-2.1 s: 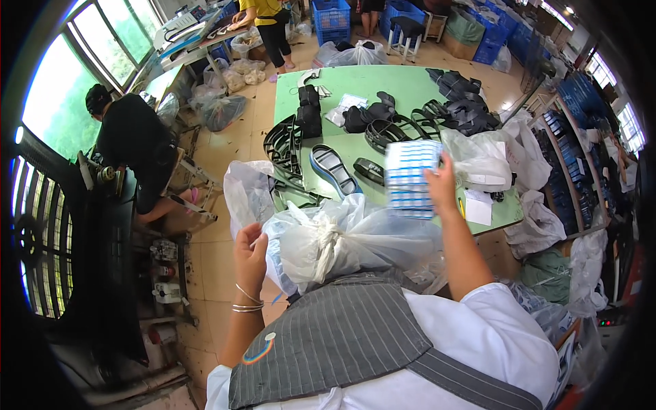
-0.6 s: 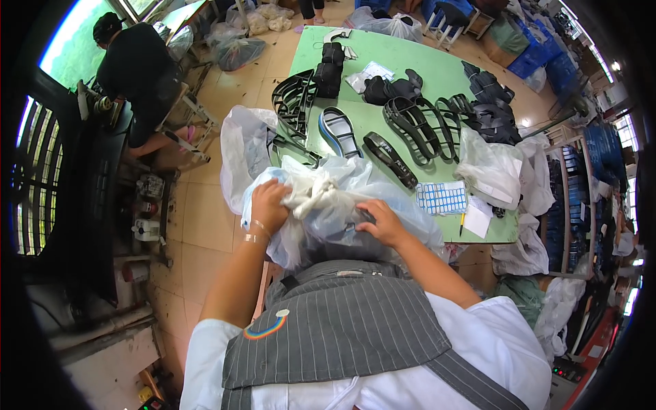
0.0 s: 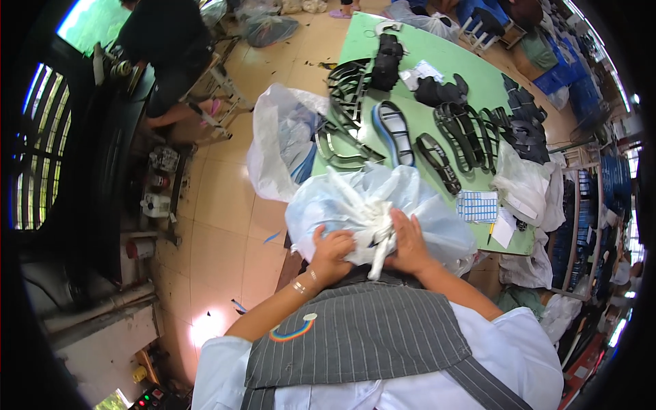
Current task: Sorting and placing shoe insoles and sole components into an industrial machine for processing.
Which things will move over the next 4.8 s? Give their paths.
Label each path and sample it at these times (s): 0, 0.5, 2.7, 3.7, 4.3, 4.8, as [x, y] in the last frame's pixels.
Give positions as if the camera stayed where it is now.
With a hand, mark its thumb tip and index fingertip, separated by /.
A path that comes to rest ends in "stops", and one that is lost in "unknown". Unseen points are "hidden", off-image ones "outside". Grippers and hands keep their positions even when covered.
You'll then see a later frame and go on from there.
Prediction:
knotted plastic bag of insoles: [374, 215] [355, 220] [251, 176] [277, 140] [314, 126] [294, 123]
white woven sack: [284, 141] [284, 141] [287, 135] [247, 144] [245, 135] [250, 146]
left hand: [350, 261]/[353, 249] [273, 243]/[272, 238] [263, 176]/[261, 172] [233, 187]/[232, 192] [243, 194]/[247, 187] [254, 203]/[260, 195]
right hand: [380, 259]/[396, 212] [383, 244]/[394, 219] [259, 186]/[281, 179] [307, 121]/[313, 118] [301, 146]/[300, 153] [266, 150]/[274, 152]

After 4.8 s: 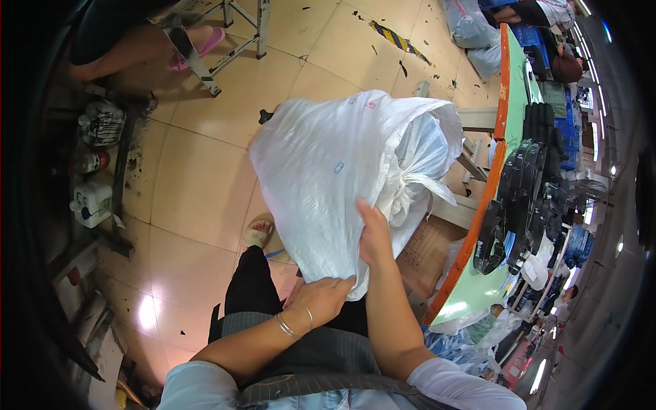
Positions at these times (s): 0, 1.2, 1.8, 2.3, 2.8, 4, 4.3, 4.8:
white woven sack: [333, 179] [350, 169] [335, 161] [344, 170] [352, 173] [431, 222] stops
left hand: [343, 293]/[352, 279] [293, 82]/[301, 84] [366, 153]/[346, 134] [378, 174]/[363, 150] [378, 214]/[361, 181] [272, 319]/[268, 305] [383, 319]/[384, 304] [414, 307]/[433, 281]
right hand: [372, 203]/[367, 195] [367, 159]/[348, 149] unknown

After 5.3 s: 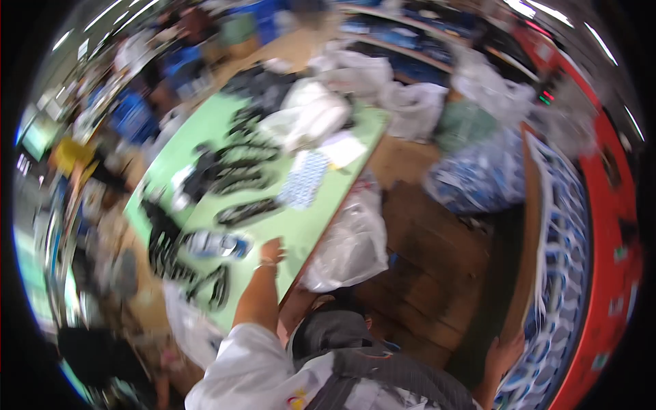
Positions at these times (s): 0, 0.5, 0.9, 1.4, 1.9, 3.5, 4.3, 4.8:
sole-shaped metal cutting die: hidden [550, 344] [550, 344] [550, 344] [550, 344] [550, 344] [524, 369] [522, 363]
left hand: [274, 242]/[276, 242] [405, 248]/[406, 244] [391, 218]/[393, 208] [521, 291]/[517, 275] [509, 356]/[516, 347] unknown
right hand: [499, 339]/[523, 325] [468, 369]/[489, 358] [477, 394]/[490, 387] unknown

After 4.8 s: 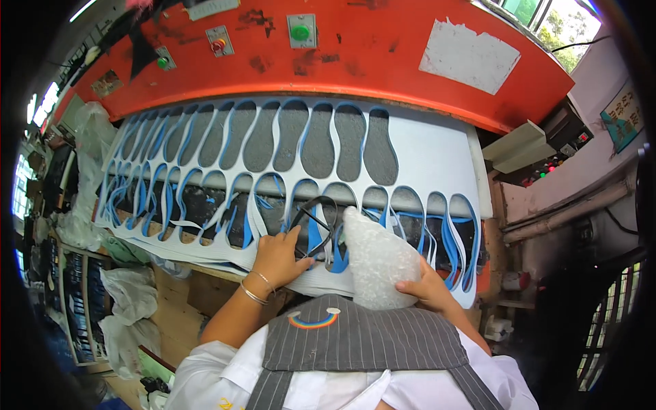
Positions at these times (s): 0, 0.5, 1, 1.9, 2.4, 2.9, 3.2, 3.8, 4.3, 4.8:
sole-shaped metal cutting die: [313, 230] [266, 213] [281, 269] [227, 244] [280, 178] [417, 160] [419, 147] [414, 144] hidden hidden
white wax slab: [377, 261] [301, 277] [283, 223] [290, 90] outside stops
white and blue foam sheets with cutouts: [292, 190] [292, 190] [292, 190] [292, 190] [292, 190] [292, 190] [316, 184] [316, 180] [296, 167] [296, 167]
left hand: [308, 264]/[293, 227] [242, 233]/[290, 217] [237, 237]/[295, 229] [192, 249]/[245, 235] [280, 178]/[291, 175] [427, 173]/[411, 154] [388, 184]/[389, 175] [395, 185]/[399, 178] [199, 95]/[182, 93] [207, 133]/[206, 122]
right hand: [397, 283]/[396, 255] [315, 255]/[318, 238] [302, 189]/[310, 191] [327, 71]/[330, 82] [426, 7]/outside [417, 200]/[433, 167] [407, 195]/[421, 165] [408, 186]/[418, 157] [358, 123]/[371, 97] [327, 134]/[341, 131]

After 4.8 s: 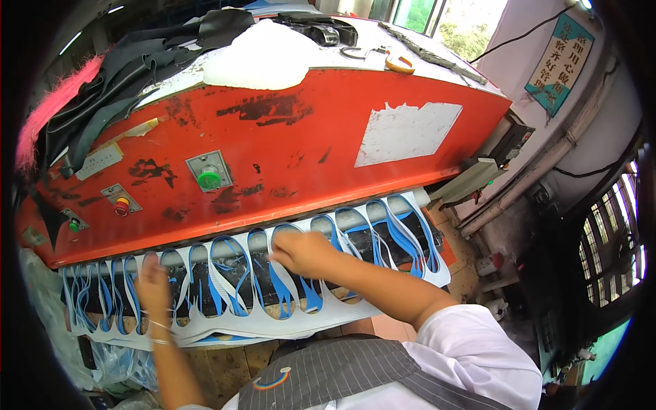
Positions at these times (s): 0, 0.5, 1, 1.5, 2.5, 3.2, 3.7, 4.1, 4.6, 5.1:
sole-shaped metal cutting die: hidden hidden [346, 226] [345, 243] [370, 222] [380, 234] [377, 234] [377, 234] [377, 234] [372, 252]
white and blue foam sheets with cutouts: [251, 277] [272, 278] [329, 312] [329, 312] [329, 312] [271, 323] [286, 363] [286, 363] [302, 340] [320, 318]
left hand: [157, 270]/[150, 258] [320, 310]/[312, 314] [362, 281]/[355, 278] [370, 285]/[368, 284] [348, 231]/[350, 215] [300, 243]/[288, 223] [51, 278]/[47, 268] [229, 352]/[228, 347] [349, 364]/[344, 363] [399, 310]/[394, 301]
right hand: [269, 259]/[279, 248] [329, 324]/[331, 303] [366, 249]/[357, 239] [356, 248]/[334, 244] [369, 213]/[378, 200] [397, 267]/[404, 228] [183, 285]/[187, 267] [300, 360]/[304, 346] [357, 360]/[355, 356] [392, 274]/[379, 263]

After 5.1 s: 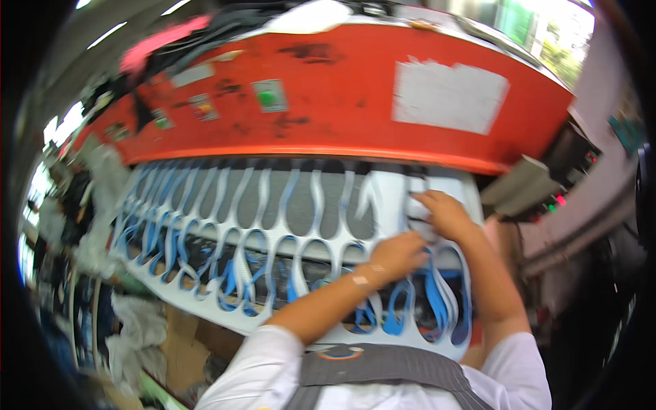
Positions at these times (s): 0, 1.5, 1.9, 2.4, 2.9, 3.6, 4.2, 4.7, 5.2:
sole-shaped metal cutting die: [418, 203] [448, 216] [448, 212] [456, 213] hidden hidden [451, 240] [449, 269] [450, 280]
white and blue foam sheets with cutouts: [287, 241] [287, 241] [287, 241] [298, 235] [265, 243] [307, 267] [351, 293] [341, 319] [341, 319]
left hand: [425, 257]/[423, 248] [427, 206]/[428, 190] [424, 201]/[426, 186] [412, 191]/[412, 180] [153, 156]/[146, 149] [337, 327]/[332, 324] [337, 352]/[321, 350] [443, 322]/[442, 316] [445, 333]/[443, 329]
right hand: [429, 219]/[417, 197] [460, 200]/[465, 201] [445, 259]/[455, 230] [456, 253]/[468, 213] [243, 170]/[255, 147] [275, 253]/[285, 245] [452, 268]/[456, 263] [445, 326]/[450, 324] [446, 337]/[449, 335]

